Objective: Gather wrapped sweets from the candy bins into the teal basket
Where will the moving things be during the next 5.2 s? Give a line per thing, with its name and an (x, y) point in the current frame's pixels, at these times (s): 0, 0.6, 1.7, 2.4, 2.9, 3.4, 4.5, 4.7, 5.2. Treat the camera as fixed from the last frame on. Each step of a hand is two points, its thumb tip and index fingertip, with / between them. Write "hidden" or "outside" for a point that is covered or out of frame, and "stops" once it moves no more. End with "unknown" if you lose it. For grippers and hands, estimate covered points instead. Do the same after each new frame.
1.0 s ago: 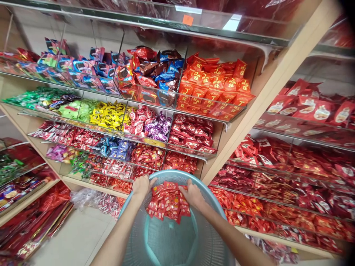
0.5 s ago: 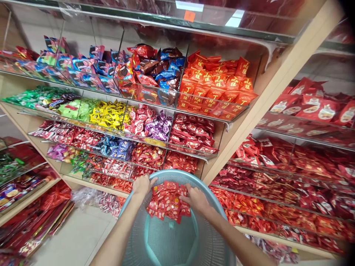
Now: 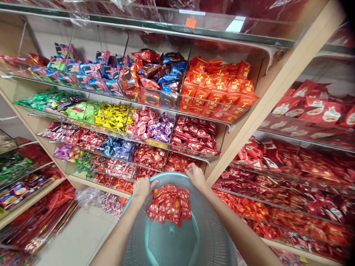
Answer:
teal plastic basket: (172, 232) (172, 226) (173, 228) (171, 221) (170, 221) (170, 222) stops

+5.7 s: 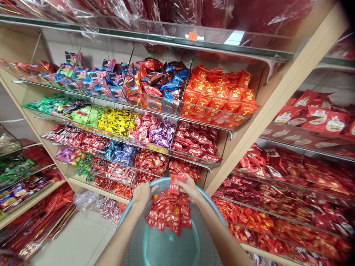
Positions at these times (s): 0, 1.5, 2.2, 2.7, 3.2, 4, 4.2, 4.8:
small bunch of red wrapped sweets: (177, 183) (176, 182) (177, 187) (180, 197) (175, 204) (152, 249) (154, 239) (172, 204)
right hand: (176, 180)/(179, 176) (179, 178)/(178, 181) (180, 181)/(180, 179) (184, 196)/(182, 194) (174, 209)/(172, 207) (157, 265)/(155, 247) (160, 249)/(158, 236) (172, 214)/(170, 209)

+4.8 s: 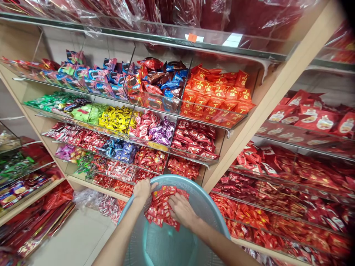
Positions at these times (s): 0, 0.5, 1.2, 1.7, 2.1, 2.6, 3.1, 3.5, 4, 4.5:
teal plastic basket: (172, 233) (172, 231) (170, 228) (170, 227) stops
small bunch of red wrapped sweets: (171, 199) (171, 196) (172, 188) hidden hidden hidden hidden hidden hidden hidden
red wrapped sweet: hidden hidden hidden hidden hidden hidden (181, 168) (184, 169) (177, 187) hidden
right hand: (171, 208)/(169, 204) (170, 208)/(171, 200) (169, 194)/(170, 184) (175, 176)/(174, 175) (181, 174)/(184, 175) (172, 172)/(180, 170) (183, 168)/(184, 168) (190, 167)/(187, 169) (184, 185)/(183, 183) (188, 170)/(187, 167)

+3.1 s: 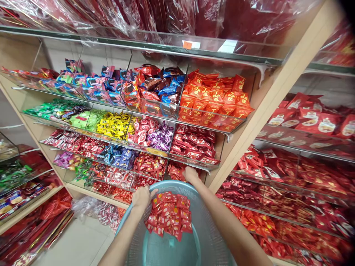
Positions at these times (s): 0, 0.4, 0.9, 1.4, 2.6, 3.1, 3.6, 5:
teal plastic basket: (170, 236) (170, 237) (170, 238) (170, 235) (170, 239) (174, 246) (178, 246) (169, 246)
red wrapped sweet: (181, 174) (184, 175) (178, 194) hidden hidden hidden hidden hidden
red wrapped sweet: hidden hidden hidden hidden (175, 180) (181, 195) (175, 195) hidden
left hand: (156, 188)/(148, 191) (156, 188)/(148, 191) (156, 188)/(148, 191) (157, 188)/(148, 190) (156, 188)/(148, 190) (161, 191)/(152, 192) (164, 192)/(155, 192) (151, 197)/(144, 199)
right hand: (183, 174)/(184, 174) (191, 173)/(188, 175) (185, 192)/(184, 190) (188, 175)/(187, 172) (183, 178)/(183, 182) (189, 193)/(189, 195) (179, 191)/(180, 192) (199, 183)/(197, 184)

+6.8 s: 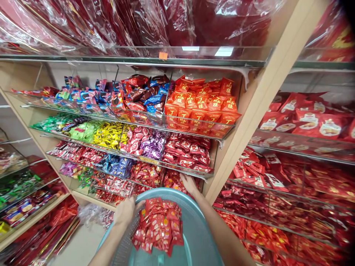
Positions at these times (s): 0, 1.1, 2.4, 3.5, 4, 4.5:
teal plastic basket: (159, 244) (157, 248) (157, 249) (158, 254) stops
red wrapped sweet: hidden (179, 183) (185, 186) (178, 221) (176, 223) (176, 225)
right hand: (182, 176)/(179, 176) (183, 177)/(183, 179) (191, 187)/(182, 180) (176, 225)/(178, 206) (181, 227)/(178, 213) (178, 233)/(179, 222)

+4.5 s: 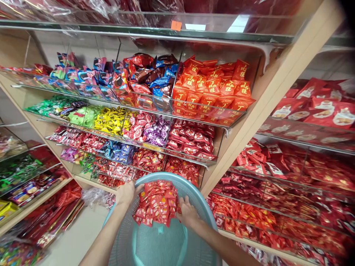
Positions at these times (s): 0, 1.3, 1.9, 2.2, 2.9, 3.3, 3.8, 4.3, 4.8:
red wrapped sweet: hidden hidden hidden hidden hidden (185, 191) (181, 201) stops
right hand: (179, 213)/(179, 204) (178, 222)/(179, 200) (191, 176)/(192, 171) (191, 175)/(190, 172) (194, 173)/(191, 167) (188, 192)/(188, 183) (184, 203)/(185, 194) (185, 196)/(185, 190) (189, 176)/(181, 170)

